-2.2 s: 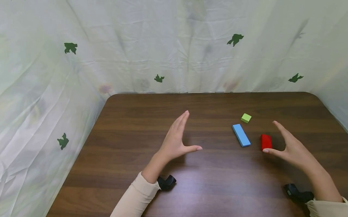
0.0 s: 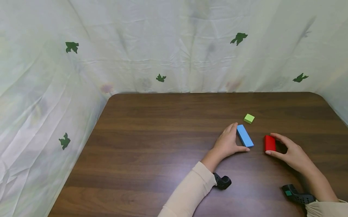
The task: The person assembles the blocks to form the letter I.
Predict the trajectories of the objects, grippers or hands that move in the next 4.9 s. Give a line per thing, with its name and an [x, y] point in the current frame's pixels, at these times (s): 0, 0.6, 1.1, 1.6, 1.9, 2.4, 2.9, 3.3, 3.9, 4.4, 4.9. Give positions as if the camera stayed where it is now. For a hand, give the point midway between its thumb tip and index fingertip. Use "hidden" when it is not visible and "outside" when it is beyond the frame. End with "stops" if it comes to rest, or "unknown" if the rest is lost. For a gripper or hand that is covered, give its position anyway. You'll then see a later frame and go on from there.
long blue block: [245, 136] [244, 135] [241, 132] [234, 127] [227, 128] [215, 134] [213, 138] [212, 141] stops
left hand: [238, 135] [237, 134] [234, 131] [226, 127] [220, 128] [208, 133] unknown

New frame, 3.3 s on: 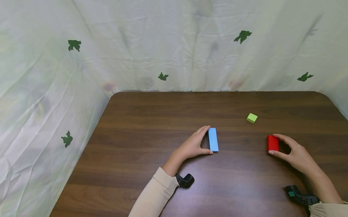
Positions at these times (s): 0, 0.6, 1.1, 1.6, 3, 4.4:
red block: [273, 143] [273, 143] [273, 143] [271, 141] [234, 156] [218, 164]
right hand: [267, 142] [267, 142] [267, 143] [266, 142] [229, 158] [211, 165]

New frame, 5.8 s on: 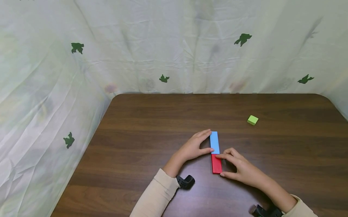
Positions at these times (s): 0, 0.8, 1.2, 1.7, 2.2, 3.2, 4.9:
left hand: [207, 140] [203, 141] [207, 149] [208, 152] [208, 153] unknown
right hand: [212, 166] [213, 166] [213, 166] [212, 166] [214, 162] [239, 126] [248, 119]

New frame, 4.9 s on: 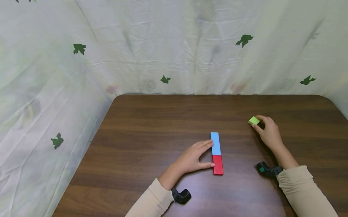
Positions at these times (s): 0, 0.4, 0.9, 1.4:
small green square block: [254, 121] [252, 119] [243, 115] hidden
right hand: [250, 121] [247, 118] [238, 115] unknown

